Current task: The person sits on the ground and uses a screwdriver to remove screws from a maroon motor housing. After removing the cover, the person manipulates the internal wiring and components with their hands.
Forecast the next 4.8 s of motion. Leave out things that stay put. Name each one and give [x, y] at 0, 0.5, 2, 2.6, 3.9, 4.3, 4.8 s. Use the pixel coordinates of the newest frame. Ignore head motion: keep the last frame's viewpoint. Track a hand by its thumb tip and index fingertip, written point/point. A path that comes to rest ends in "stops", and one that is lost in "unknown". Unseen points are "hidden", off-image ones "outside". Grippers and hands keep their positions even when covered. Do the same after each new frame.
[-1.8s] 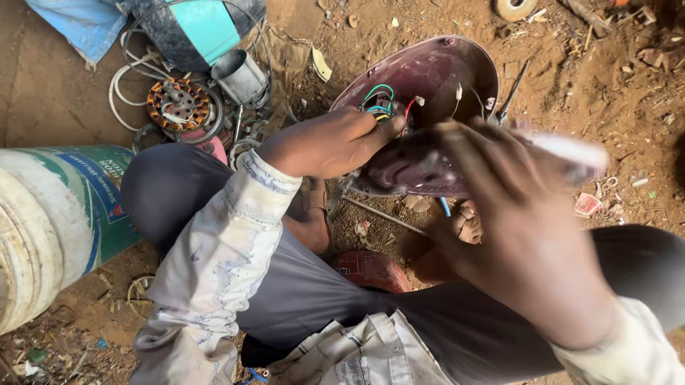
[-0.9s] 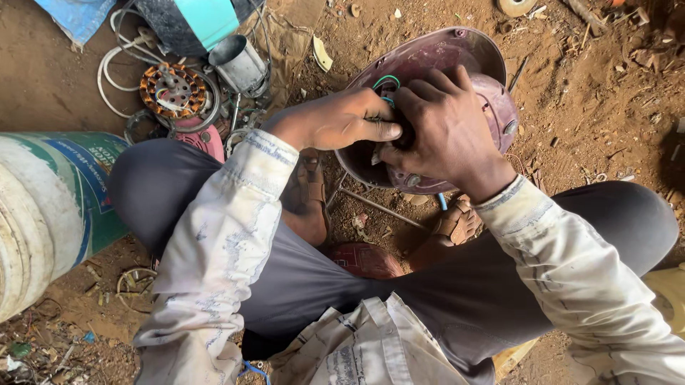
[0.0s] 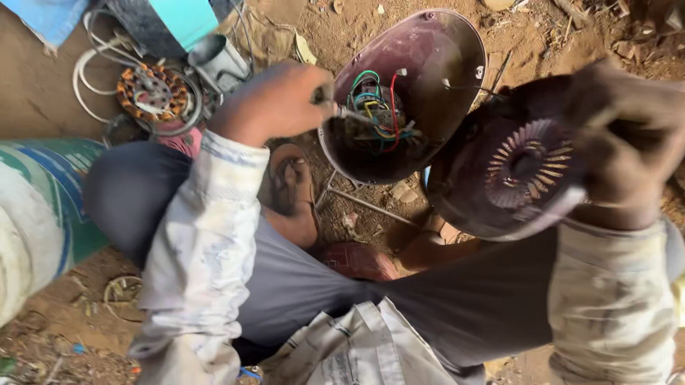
maroon oval vented cover: [519, 160] [538, 237] [432, 209] [412, 253] [406, 298] [493, 237] outside
maroon motor housing with wiring: [404, 96] [417, 78] [417, 78] [417, 78] [379, 74] [457, 109] [519, 121]
left hand: [331, 108]/[324, 96] [473, 154]/[480, 122] [448, 188]/[424, 185] [472, 169]/[431, 173] [454, 91]/[425, 112] [486, 109]/[431, 128] [459, 88]/[435, 101]
right hand: [581, 139]/[587, 151] outside/[633, 199] [450, 212]/[430, 159] [425, 208]/[432, 184] [427, 265]/[418, 226] [534, 243]/[551, 226] outside

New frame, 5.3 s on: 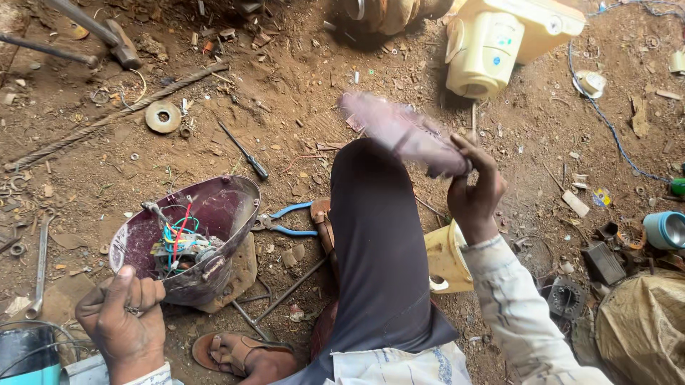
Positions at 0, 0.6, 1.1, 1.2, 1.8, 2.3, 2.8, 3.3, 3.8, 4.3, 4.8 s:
maroon oval vented cover: [405, 134] [450, 87] [565, 252] [569, 313] hidden hidden hidden hidden hidden hidden hidden
maroon motor housing with wiring: [190, 244] [194, 248] [191, 263] [186, 261] [196, 263] [214, 288] [203, 298] [211, 336] [180, 336] [189, 314] [180, 320]
left hand: [126, 272]/[124, 312] [125, 283]/[122, 325] [136, 280]/[129, 311] [137, 275]/[133, 304] [137, 256]/[140, 279] [127, 277]/[133, 298] [108, 314]/[122, 330] [110, 365]/outside outside [90, 384]/outside [108, 368]/[125, 361]
right hand: [465, 158]/[473, 148] [476, 138]/[485, 118] [582, 254]/[584, 233] [575, 277]/[575, 263] [658, 42]/outside [279, 118]/[277, 105] [251, 250]/[242, 207] [246, 262]/[247, 273] [258, 270]/[244, 265] [262, 247]/[246, 240] [244, 266]/[233, 250]

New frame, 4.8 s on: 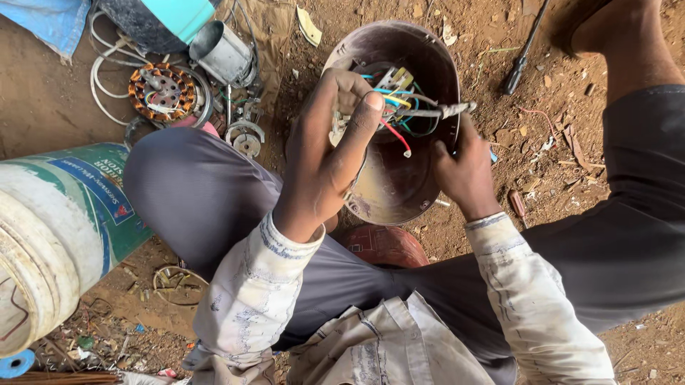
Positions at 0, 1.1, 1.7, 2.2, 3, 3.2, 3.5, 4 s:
maroon motor housing with wiring: [392, 123] [405, 127] [394, 128] [403, 128] [411, 130] stops
left hand: [374, 103]/[366, 106] [353, 135]/[351, 82] [367, 168]/[355, 98] [331, 131]/[362, 89] [368, 55]/[353, 53] [372, 55]/[359, 56] [367, 58]/[357, 63] [366, 59]/[355, 62]
right hand: [435, 142]/[444, 118] [439, 75]/[442, 26] [405, 141]/[411, 97] [413, 133]/[417, 95] [375, 136]/[365, 121] [375, 132]/[376, 120] [375, 129]/[375, 121] [382, 131]/[381, 117]

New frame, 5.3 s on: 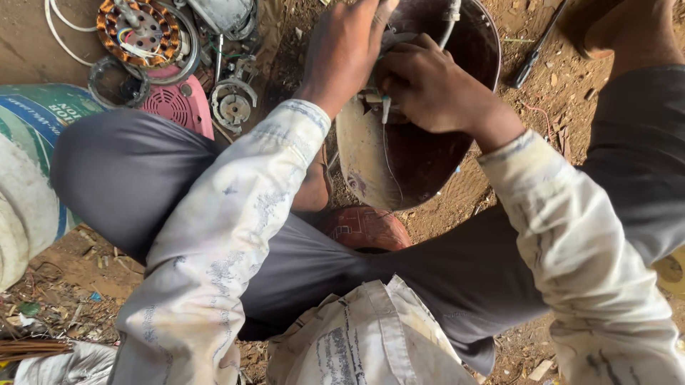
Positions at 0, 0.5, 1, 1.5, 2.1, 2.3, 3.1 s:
right hand: [382, 89]/[378, 75] [380, 94]/[378, 77] [388, 93]/[388, 88] [385, 98]/[384, 89] [370, 95]/[371, 79] [370, 91]/[372, 71] [374, 93]/[378, 78]

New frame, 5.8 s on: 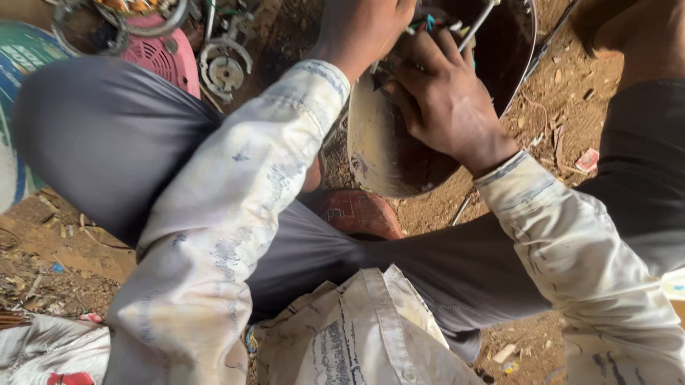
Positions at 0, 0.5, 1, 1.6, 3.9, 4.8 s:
black-handled screwdriver: [547, 43] [547, 43] [547, 43] [547, 43] [547, 43] [543, 29]
right hand: [391, 91]/[396, 75] [400, 86]/[405, 83] [396, 88]/[398, 74] [389, 77]/[406, 72] [619, 19]/[615, 21] [510, 58]/[531, 54]

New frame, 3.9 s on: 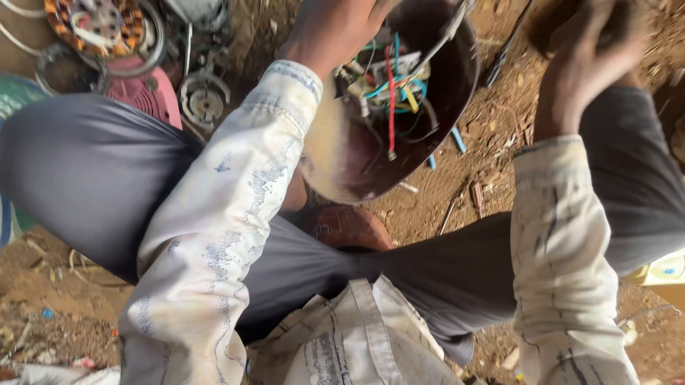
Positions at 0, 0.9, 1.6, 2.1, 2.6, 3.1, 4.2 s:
maroon motor housing with wiring: hidden [403, 77] [402, 84] [411, 89] [419, 91] [423, 88] [433, 86]
black-handled screwdriver: [507, 45] [520, 11] [549, 176] [398, 203] [402, 198] [390, 196] [436, 200]
right hand: [578, 7]/[574, 8] [482, 48]/[501, 42] [489, 184]/[475, 203] [406, 235]/[394, 249] [412, 225]/[399, 247] [392, 230]/[382, 254] [439, 227]/[434, 243]

